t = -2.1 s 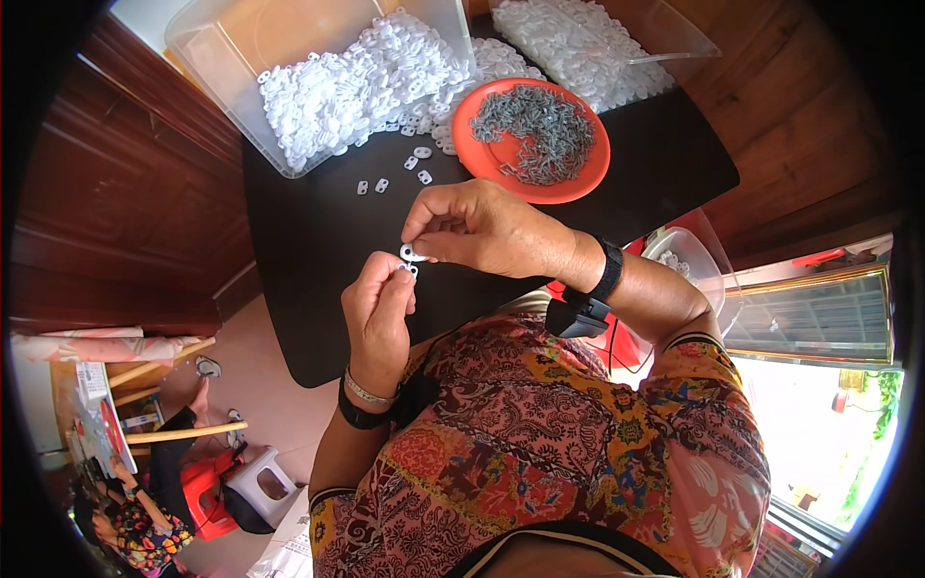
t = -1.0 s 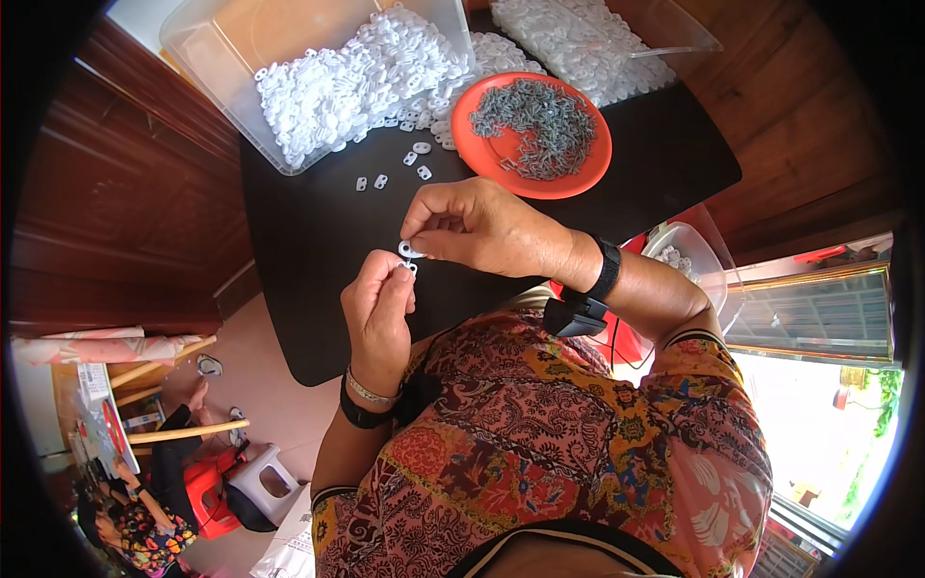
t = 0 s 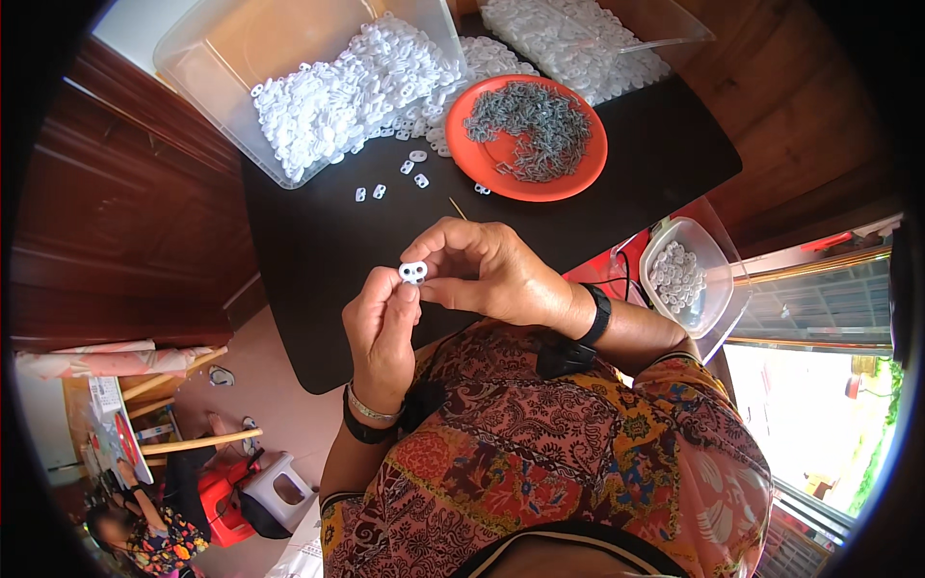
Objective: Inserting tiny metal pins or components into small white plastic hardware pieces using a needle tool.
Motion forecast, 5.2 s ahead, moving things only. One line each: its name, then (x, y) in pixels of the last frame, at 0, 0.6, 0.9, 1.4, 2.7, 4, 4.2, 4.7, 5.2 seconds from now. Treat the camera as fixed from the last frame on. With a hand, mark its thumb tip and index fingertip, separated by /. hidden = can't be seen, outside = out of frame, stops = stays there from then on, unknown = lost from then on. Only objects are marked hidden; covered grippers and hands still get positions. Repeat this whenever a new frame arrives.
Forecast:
white plastic cord-lock insert: (415, 282) (411, 292) (414, 294) (410, 297) (421, 293) (418, 317) (417, 307) (423, 301) (423, 302)
white plastic cord-lock shell: (412, 270) (410, 280) (412, 281) (410, 283) (418, 281) (419, 305) (419, 299) stops
left hand: (407, 282)/(413, 300) (407, 295)/(410, 308) (408, 296)/(410, 314) (400, 294)/(408, 303) (410, 289)/(415, 302) (415, 318)/(410, 307) (412, 305)/(419, 312) (409, 299)/(417, 302) (406, 292)/(417, 309)
right hand: (423, 297)/(408, 269) (426, 295)/(407, 277) (424, 286)/(410, 275) (427, 291)/(416, 281) (428, 312)/(410, 282) (436, 326)/(408, 295) (436, 317)/(407, 290) (431, 313)/(410, 282) (426, 317)/(410, 286)

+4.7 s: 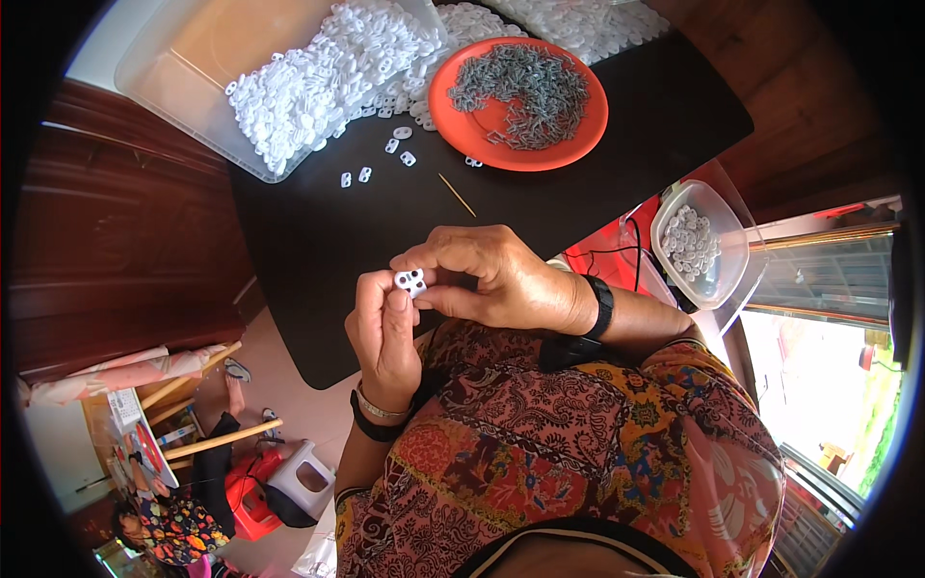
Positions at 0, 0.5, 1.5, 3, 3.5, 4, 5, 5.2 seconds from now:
white plastic cord-lock insert: hidden hidden hidden hidden (386, 241) (426, 281) stops
left hand: (399, 288)/(411, 289) (397, 281)/(412, 296) (394, 279)/(416, 293) (399, 292)/(412, 300) (384, 268)/(403, 268) (423, 281)/(434, 298) stops
right hand: (425, 301)/(398, 271) (421, 305)/(400, 274) (420, 307)/(403, 277) (410, 138)/(405, 133) (401, 244)/(405, 229) (448, 280)/(440, 268) (494, 127)/(497, 127) (494, 109)/(491, 108)

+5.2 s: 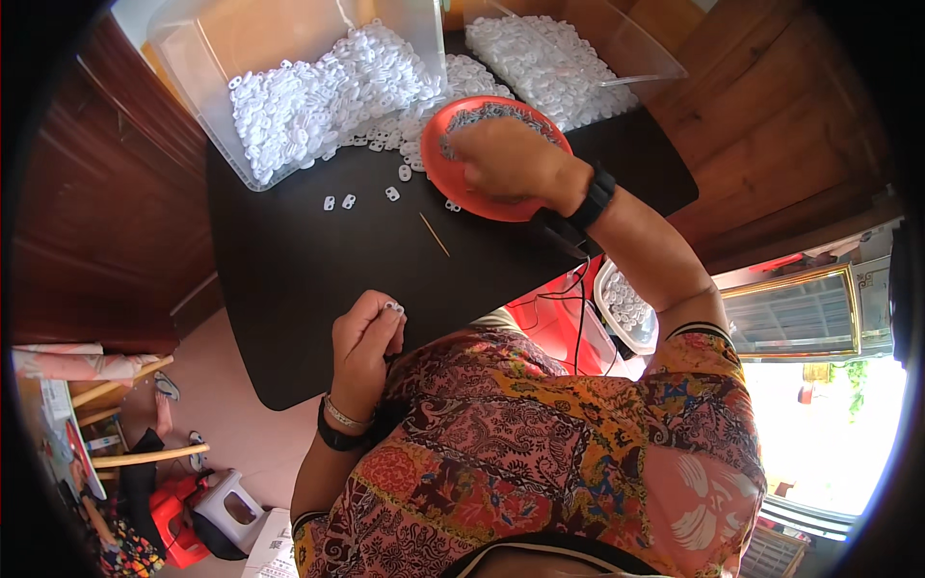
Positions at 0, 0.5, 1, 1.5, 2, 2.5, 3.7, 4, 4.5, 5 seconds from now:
white plastic cord-lock insert: (395, 306) (386, 298) (383, 300) (383, 299) (382, 301) hidden (367, 307) (356, 303) (364, 283) (372, 285)
small metal spring: hidden hidden hidden hidden hidden hidden (369, 298) (356, 292) (365, 272) (373, 276)
white plastic cord-lock shell: hidden hidden hidden hidden hidden hidden hidden (373, 166) (381, 243) (376, 264)
left hand: (391, 310)/(400, 324) (383, 298)/(392, 313) (379, 301)/(390, 315) (380, 300)/(389, 316) (379, 302)/(388, 319) (376, 305)/(386, 321) (362, 307)/(375, 327) (349, 303)/(364, 319) (360, 283)/(372, 298) (369, 286)/(379, 302)
right hand: (475, 160)/(472, 159) (442, 206)/(442, 208) (381, 282)/(386, 292) (380, 282)/(387, 292) (379, 287)/(388, 296) (377, 297)/(388, 301) (390, 172)/(389, 161) (377, 168)/(368, 163) (390, 245)/(380, 236) (385, 266)/(379, 259)

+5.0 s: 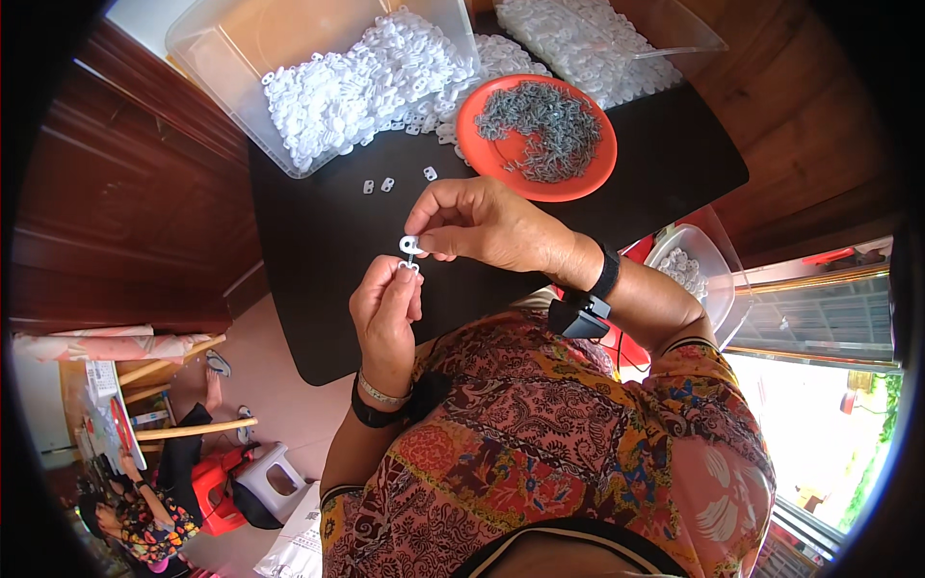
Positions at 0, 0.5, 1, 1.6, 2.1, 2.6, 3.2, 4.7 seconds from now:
white plastic cord-lock insert: (409, 266) (408, 268) (408, 270) (409, 269) (411, 270) (414, 271) (419, 275) (424, 295)
white plastic cord-lock shell: (412, 246) (411, 248) (413, 245) (412, 250) (414, 251) (409, 260) (416, 264) (419, 285)
left hand: (406, 267)/(416, 282) (404, 269)/(417, 287) (402, 272)/(414, 290) (403, 270)/(414, 290) (405, 270)/(417, 288) (406, 268)/(418, 289) (408, 270)/(421, 292) (408, 300)/(416, 288)
right hand: (420, 248)/(414, 240) (422, 253)/(414, 242) (422, 245)/(416, 239) (421, 254)/(416, 247) (425, 251)/(417, 246) (425, 265)/(417, 254) (427, 286)/(419, 261) (431, 315)/(414, 282)

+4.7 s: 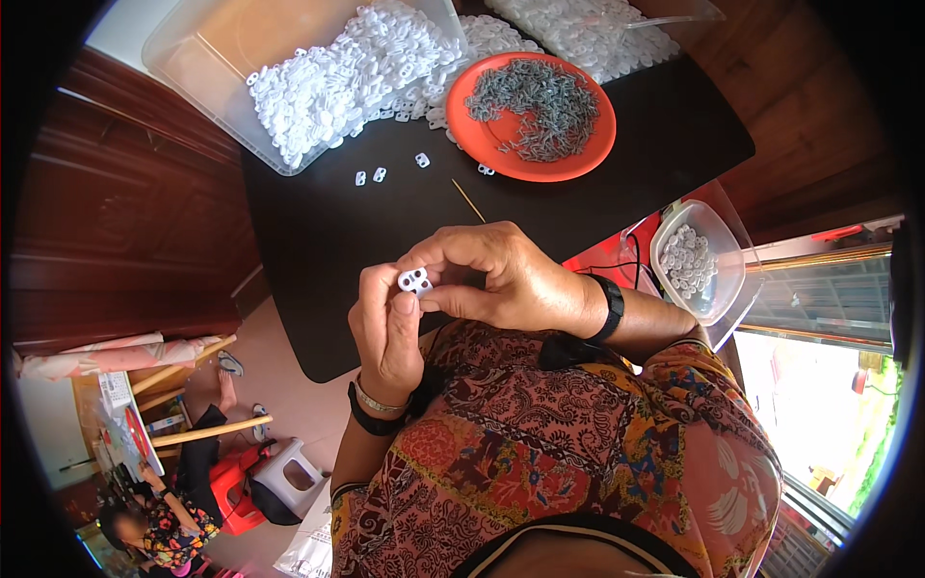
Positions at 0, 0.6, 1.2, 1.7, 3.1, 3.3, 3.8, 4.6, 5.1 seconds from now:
white plastic cord-lock insert: (419, 288) (421, 319) (402, 305) (536, 52) hidden hidden hidden hidden hidden
white plastic cord-lock shell: (413, 277) (415, 310) (403, 300) (533, 49) hidden hidden hidden hidden hidden
left hand: (402, 293)/(411, 280) (416, 326)/(408, 298) (391, 310)/(396, 300) (402, 291)/(409, 296) (414, 282)/(415, 290) (415, 280)/(413, 290) (417, 278)/(415, 288) (401, 254)/(417, 268) (406, 261)/(417, 276)
right hand: (427, 308)/(407, 275) (430, 336)/(408, 314) (412, 316)/(396, 302) (542, 67)/(539, 38) (457, 158)/(461, 158) (444, 151)/(445, 151) (442, 152)/(437, 148) (403, 253)/(394, 246) (419, 264)/(411, 258)

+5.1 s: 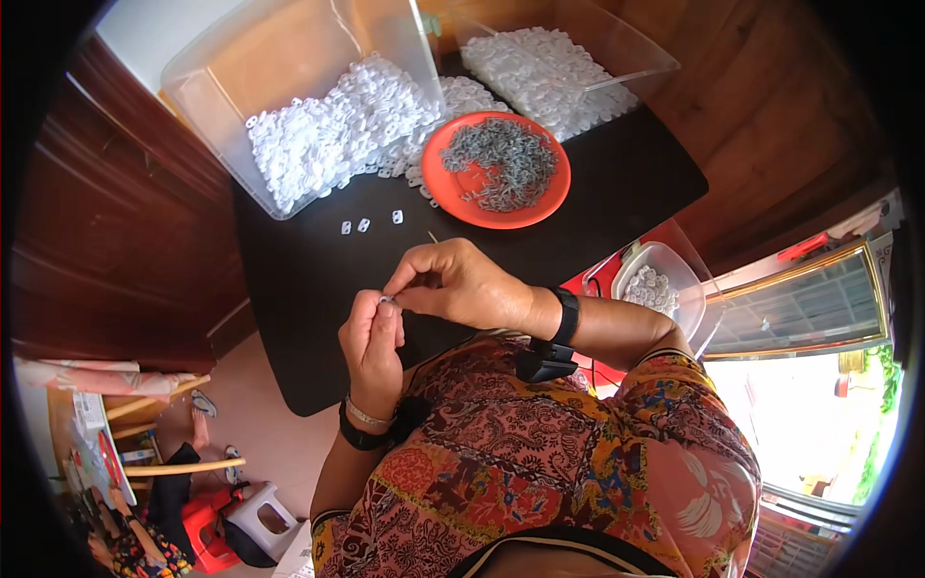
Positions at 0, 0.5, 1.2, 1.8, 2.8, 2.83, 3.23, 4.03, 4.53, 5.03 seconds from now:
white plastic cord-lock insert: (386, 299) (396, 308) (393, 310) (365, 311) (404, 317) (402, 317) (402, 318) (407, 319) (405, 319) (356, 309)
small metal spring: hidden hidden hidden hidden (409, 307) (407, 308) (403, 309) hidden hidden (354, 296)
left hand: (387, 302)/(397, 316) (389, 310)/(400, 321) (387, 313)/(397, 324) (359, 311)/(371, 325) (399, 319)/(407, 330) (398, 319)/(406, 331) (396, 319)/(401, 332) (402, 319)/(405, 337) (398, 317)/(407, 335) (347, 306)/(360, 321)
right hand: (399, 305)/(393, 299) (481, 162)/(479, 157) (480, 167)/(475, 162) (400, 291)/(401, 281) (410, 298)/(412, 303) (408, 300)/(411, 305) (403, 303)/(407, 306) (408, 309)/(415, 308) (408, 310)/(413, 308) (505, 222)/(503, 217)

